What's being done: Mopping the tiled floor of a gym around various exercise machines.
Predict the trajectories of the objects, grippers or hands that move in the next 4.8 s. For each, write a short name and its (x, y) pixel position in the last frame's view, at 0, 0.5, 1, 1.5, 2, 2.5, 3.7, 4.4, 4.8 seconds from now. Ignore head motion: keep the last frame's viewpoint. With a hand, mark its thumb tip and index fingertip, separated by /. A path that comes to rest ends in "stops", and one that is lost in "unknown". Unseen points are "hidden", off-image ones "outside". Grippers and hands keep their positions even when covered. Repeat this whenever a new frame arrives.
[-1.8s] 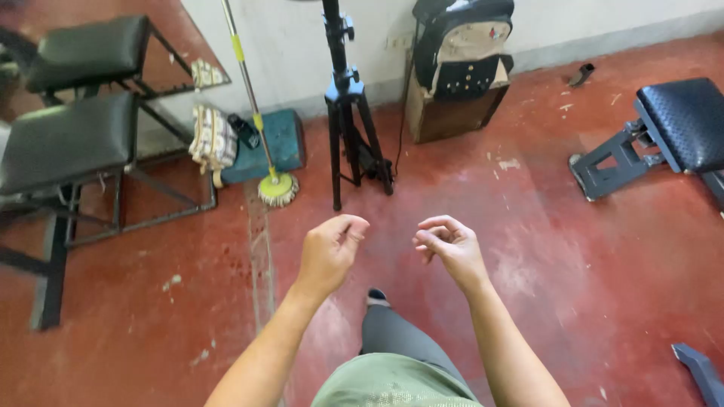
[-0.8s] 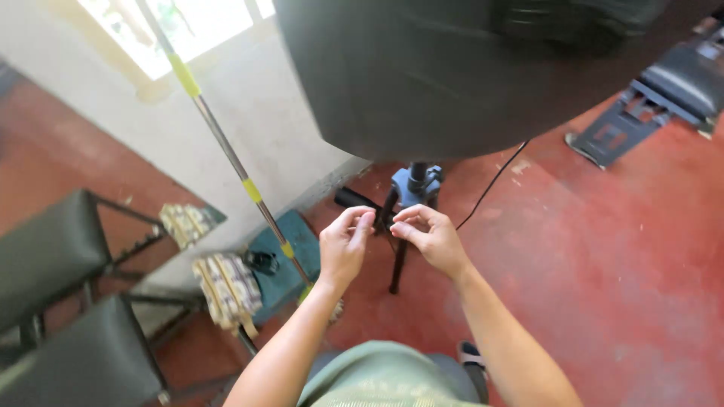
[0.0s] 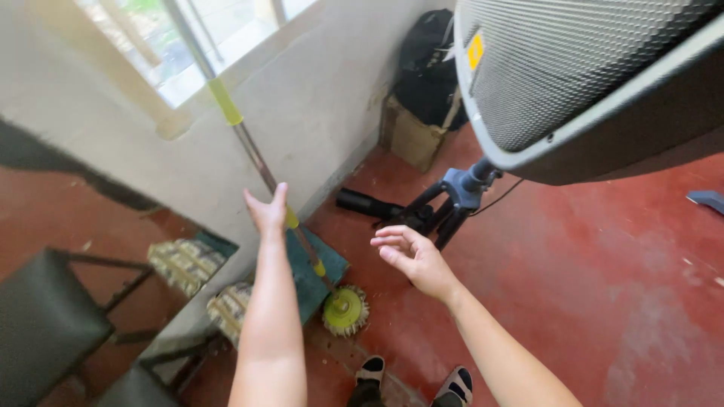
lime-green spin mop with metal pole: (287, 214) (295, 259) outside outside outside outside outside outside outside
left hand: (285, 186)/(246, 191) (281, 211)/(277, 225) (433, 351)/(421, 344) outside outside outside outside outside outside
right hand: (383, 252)/(379, 232) (398, 276)/(397, 259) (485, 387)/(479, 340) outside outside outside outside outside outside

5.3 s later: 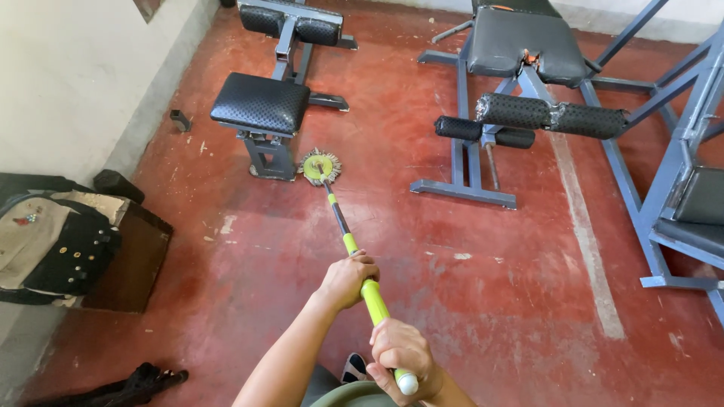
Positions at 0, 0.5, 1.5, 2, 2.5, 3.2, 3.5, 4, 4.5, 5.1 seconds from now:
lime-green spin mop with metal pole: (351, 244) (352, 245) (278, 147) (258, 224) (270, 205) (281, 156) (285, 144) (327, 178) (391, 191) (436, 185)
left hand: (367, 284)/(373, 281) (365, 284)/(371, 281) (296, 207)/(301, 176) (301, 283)/(298, 270) (311, 259)/(306, 250) (300, 220)/(301, 208) (308, 203)/(309, 197) (341, 244)/(343, 231) (395, 248)/(401, 240) (433, 234)/(444, 229)
right hand: (369, 365)/(386, 372) (364, 364)/(379, 372) (265, 204)/(276, 207) (232, 331)/(230, 343) (233, 301)/(238, 303) (226, 227)/(227, 229) (236, 196)/(231, 198) (262, 233)/(262, 229) (340, 266)/(351, 264) (417, 254)/(426, 255)

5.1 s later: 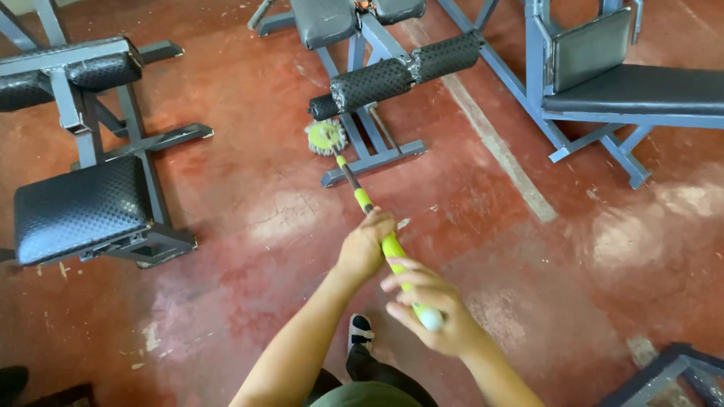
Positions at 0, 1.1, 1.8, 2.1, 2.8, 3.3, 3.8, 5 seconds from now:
lime-green spin mop with metal pole: (364, 200) (312, 169) (309, 225) (315, 211) (266, 218) (301, 315) outside outside
left hand: (386, 242)/(394, 231) (341, 206)/(343, 203) (352, 250)/(348, 242) (358, 228)/(355, 226) (302, 253)/(305, 243) (355, 326)/(341, 328) outside outside
right hand: (390, 310)/(401, 310) (367, 257)/(379, 247) (420, 314)/(436, 297) (419, 278)/(439, 271) (312, 312)/(329, 304) outside outside outside

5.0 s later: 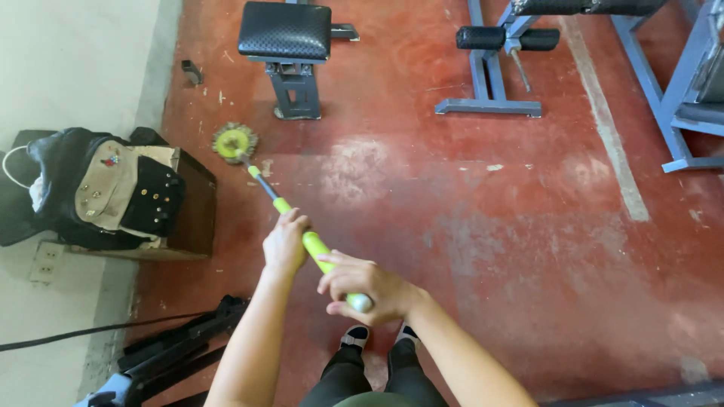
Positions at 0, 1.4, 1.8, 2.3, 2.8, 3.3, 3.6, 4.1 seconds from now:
lime-green spin mop with metal pole: (283, 207) (564, 267) (462, 268) (276, 298) (428, 323) (597, 338) (596, 343) (435, 390)
left hand: (307, 236)/(310, 231) (553, 312)/(547, 294) (470, 295)/(468, 289) (315, 298)/(307, 299) (448, 330)/(439, 327) (567, 365)/(572, 358) (586, 376)/(575, 360) (462, 391)/(449, 382)
right hand: (326, 310)/(342, 302) outside outside outside outside outside outside outside

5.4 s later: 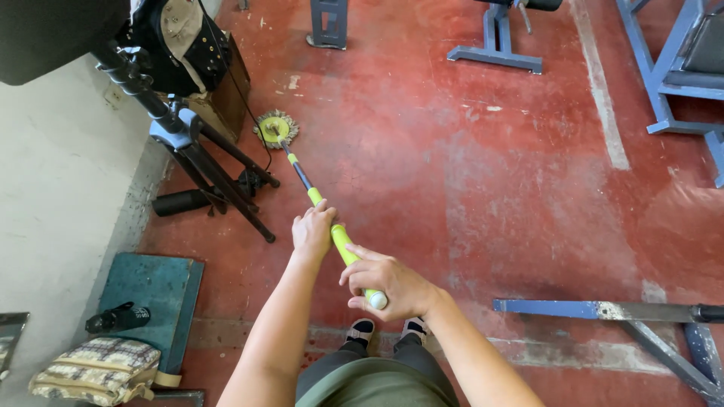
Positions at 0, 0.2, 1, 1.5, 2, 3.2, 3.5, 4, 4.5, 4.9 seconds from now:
lime-green spin mop with metal pole: (316, 198) (315, 198) (352, 211) (489, 245) (589, 263) (342, 288) (328, 291) (457, 345) outside outside
left hand: (334, 223)/(336, 222) (333, 223)/(335, 223) (372, 232)/(365, 236) (482, 277)/(477, 274) (565, 303)/(561, 296) (367, 309)/(356, 305) (354, 306)/(346, 304) (460, 356)/(451, 349) outside outside
right hand: (344, 303)/(363, 297) (341, 308)/(359, 300) (397, 323)/(417, 323) (552, 397)/(574, 394) (604, 372)/(623, 373) outside outside outside outside outside

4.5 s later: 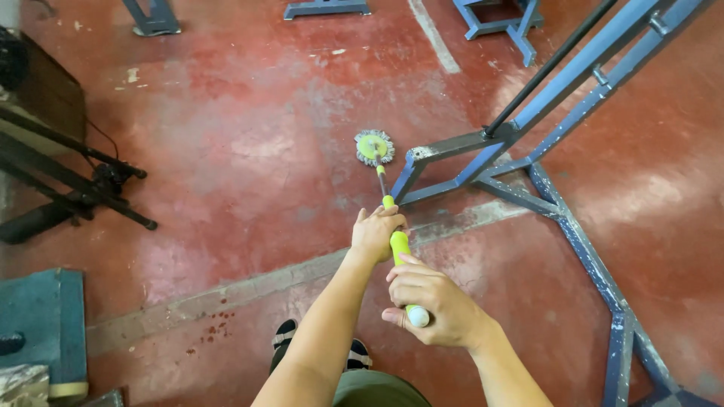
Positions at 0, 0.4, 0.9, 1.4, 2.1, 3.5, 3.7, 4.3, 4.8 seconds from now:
lime-green spin mop with metal pole: (389, 203) (325, 231) (171, 264) (272, 223) (303, 263) outside outside outside outside
left hand: (405, 236)/(400, 230) (362, 252)/(355, 246) (227, 274)/(225, 264) (316, 241)/(314, 238) (348, 280)/(340, 273) (98, 233)/(95, 241) (82, 212)/(80, 219) (61, 222)/(54, 233) (34, 239)/(21, 242)
right hand: (387, 319)/(402, 312) (372, 389)/(388, 376) (212, 377)/(237, 356) (290, 334)/(315, 331) outside (44, 292)/(44, 291) (33, 242)/(31, 240) outside outside

